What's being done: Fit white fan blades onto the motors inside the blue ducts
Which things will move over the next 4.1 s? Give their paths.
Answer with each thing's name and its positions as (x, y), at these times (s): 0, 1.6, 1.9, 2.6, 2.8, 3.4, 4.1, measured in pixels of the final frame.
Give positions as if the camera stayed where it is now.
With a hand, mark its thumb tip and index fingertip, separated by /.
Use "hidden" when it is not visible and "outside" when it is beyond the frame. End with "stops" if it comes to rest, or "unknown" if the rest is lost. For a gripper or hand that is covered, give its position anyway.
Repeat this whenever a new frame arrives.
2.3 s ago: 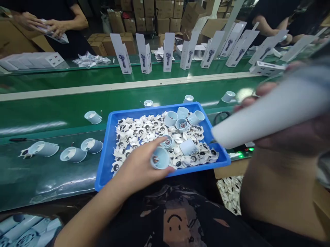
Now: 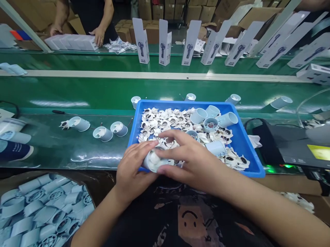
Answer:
light blue duct with motor: (153, 160) hidden hidden (236, 121) (199, 139) (185, 150) (186, 141)
white fan blade: (156, 158) hidden hidden (143, 156) (140, 159) (137, 164) (141, 158)
left hand: (163, 162)/(158, 142) (134, 133)/(153, 129) (132, 133)/(152, 129) (123, 133)/(147, 124) (125, 140)/(145, 119) (125, 149)/(138, 128) (129, 144)/(144, 126)

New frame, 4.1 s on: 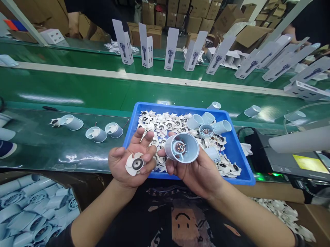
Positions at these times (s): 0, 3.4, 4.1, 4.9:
light blue duct with motor: (183, 148) (159, 138) (108, 164) (168, 183)
white fan blade: (136, 163) (167, 162) (161, 146) (167, 186)
left hand: (125, 149)/(141, 131) (129, 124)/(155, 124) (112, 138)/(140, 134) (181, 191)/(177, 179)
right hand: (194, 134)/(170, 148) (177, 209)/(166, 200) (170, 146)/(168, 141) (169, 182)/(167, 183)

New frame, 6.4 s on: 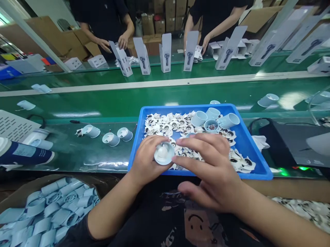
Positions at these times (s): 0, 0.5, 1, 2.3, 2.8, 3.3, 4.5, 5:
white dispenser bottle with green cap: (321, 144) (321, 144) (321, 144) hidden outside outside stops
light blue duct with motor: (164, 154) (166, 93) (193, 100) stops
light blue duct with motor: (199, 119) (199, 119) (201, 115) (252, 178) (211, 156) (157, 136) (143, 143) (158, 153)
white fan blade: (163, 153) (166, 92) (193, 99) stops
white fan blade: hidden hidden hidden hidden hidden hidden (187, 118) (143, 151)
left hand: (175, 156)/(173, 141) (171, 105)/(165, 93) (196, 118)/(199, 108) (266, 197)/(247, 170) (208, 171)/(205, 142) (166, 143)/(157, 131) (163, 153)/(158, 135) (178, 155)/(175, 144)
right hand: (171, 184)/(170, 162) (226, 170)/(217, 170) unknown

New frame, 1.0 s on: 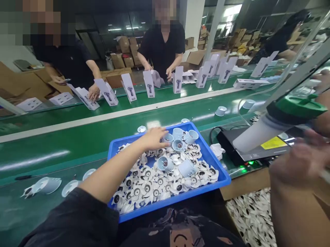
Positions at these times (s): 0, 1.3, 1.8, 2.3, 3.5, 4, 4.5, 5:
white dispenser bottle with green cap: (268, 127) hidden (262, 135) (252, 140) stops
light blue duct with motor: (168, 139) (194, 200) (169, 184) (123, 177) (118, 187) (132, 194) (132, 191) (146, 174)
white fan blade: hidden hidden hidden hidden (160, 145) (131, 195) (131, 191) (144, 174)
left hand: (165, 142)/(166, 131) (215, 212)/(199, 190) (177, 197)/(171, 167) (136, 179)/(127, 167) (132, 192)/(126, 172) (147, 190)/(142, 178) (150, 192)/(138, 175) (161, 178)/(154, 159)

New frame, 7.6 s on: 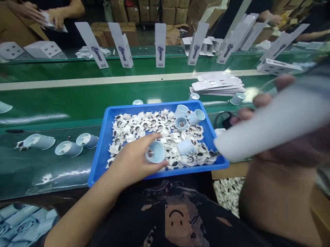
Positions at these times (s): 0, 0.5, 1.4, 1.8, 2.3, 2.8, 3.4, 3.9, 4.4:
white dispenser bottle with green cap: (278, 120) (230, 137) stops
light blue duct with motor: (156, 152) (116, 148) (126, 155) (128, 164) (122, 168) (138, 158) (140, 141) (133, 119) (128, 101)
light blue duct with motor: (181, 123) (181, 123) (181, 123) (181, 123) (181, 123) (181, 123) (181, 123) (181, 123) (182, 115)
white fan blade: hidden (155, 146) (147, 139) (138, 151) (119, 171) (136, 158) (140, 140) (133, 118) (128, 100)
left hand: (165, 162)/(160, 139) (130, 150)/(122, 139) (134, 164)/(127, 144) (138, 168)/(134, 148) (136, 168)/(129, 151) (148, 167)/(142, 141) (148, 151)/(145, 129) (136, 89)/(133, 86) (175, 124)/(184, 114)
right hand: outside/(266, 76) (159, 144)/(154, 142) (145, 140)/(144, 140) (133, 163)/(127, 159) (123, 171)/(125, 170) (141, 183)/(141, 159) (170, 160)/(166, 145) (246, 159)/(252, 147) outside

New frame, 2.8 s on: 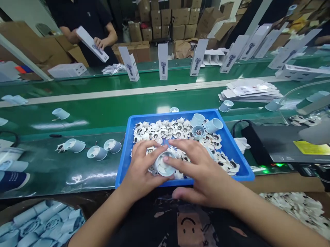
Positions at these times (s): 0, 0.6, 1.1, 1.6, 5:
light blue duct with motor: (166, 163) (169, 148) (162, 128) (157, 113) (157, 113)
light blue duct with motor: (199, 132) (199, 132) (199, 132) (201, 124) (145, 174)
white fan blade: (166, 163) (169, 147) (162, 128) (157, 112) (157, 112)
left hand: (174, 173)/(169, 148) (175, 157)/(171, 137) (158, 101)/(155, 98) (194, 132)/(204, 123) (156, 182)/(150, 162)
right hand: (174, 187)/(170, 164) (199, 167)/(194, 153) (280, 171)/(287, 159) outside (174, 158)/(174, 155)

